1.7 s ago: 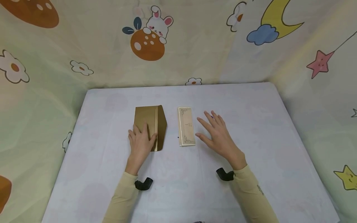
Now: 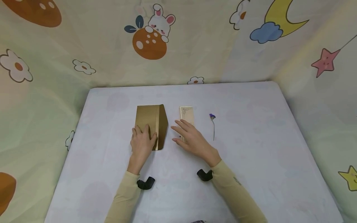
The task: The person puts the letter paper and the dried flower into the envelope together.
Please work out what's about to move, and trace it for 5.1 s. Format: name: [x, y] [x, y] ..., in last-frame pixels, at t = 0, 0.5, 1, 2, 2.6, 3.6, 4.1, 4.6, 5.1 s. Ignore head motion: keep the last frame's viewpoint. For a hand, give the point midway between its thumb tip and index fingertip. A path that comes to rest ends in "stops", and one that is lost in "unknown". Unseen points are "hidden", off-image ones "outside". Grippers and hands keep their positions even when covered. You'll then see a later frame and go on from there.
left hand: [152, 129] [152, 130] [151, 129] [153, 126] [154, 129] [154, 139] stops
right hand: [173, 134] [165, 131] [159, 132] unknown

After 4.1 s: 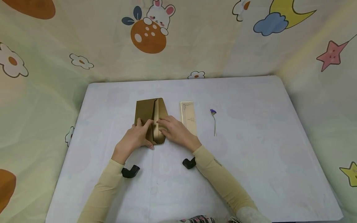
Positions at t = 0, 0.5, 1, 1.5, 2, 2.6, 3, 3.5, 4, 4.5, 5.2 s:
folded cream letter paper: [189, 120] [189, 120] [189, 120] [188, 121] [188, 122] [189, 121] [188, 121] [186, 119] [179, 118] [169, 117] [163, 118]
right hand: [159, 126] [177, 114] [189, 114] [188, 120] [189, 117] [191, 115] [191, 116] [191, 115] [183, 114] [173, 114] [167, 114]

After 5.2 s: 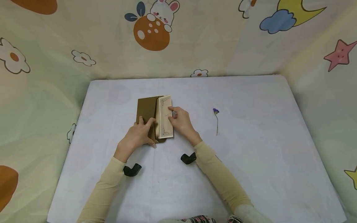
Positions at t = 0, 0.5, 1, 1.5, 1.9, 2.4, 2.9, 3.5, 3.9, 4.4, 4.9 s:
folded cream letter paper: [166, 116] [160, 118] [159, 118] [157, 118] [157, 118] [155, 118] [155, 119] [154, 119] hidden hidden hidden
right hand: [170, 112] [164, 114] [162, 115] [160, 117] [158, 117] [156, 118] [155, 118] [156, 117] [163, 116] [178, 116] [194, 115]

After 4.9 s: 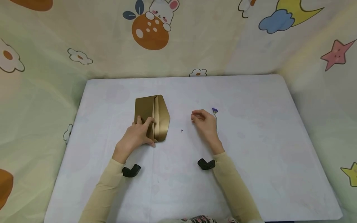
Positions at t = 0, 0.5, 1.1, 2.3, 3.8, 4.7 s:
purple dried flower: [216, 119] [216, 119] [216, 118] [212, 118] [171, 120] [156, 118]
right hand: [193, 115] [218, 114] [218, 117] [216, 118] [170, 119] [155, 120]

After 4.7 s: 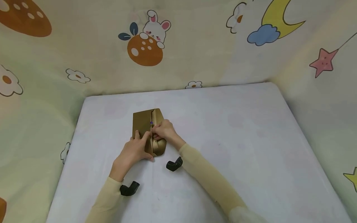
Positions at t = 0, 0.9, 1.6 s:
right hand: [152, 133] [150, 129] [150, 125]

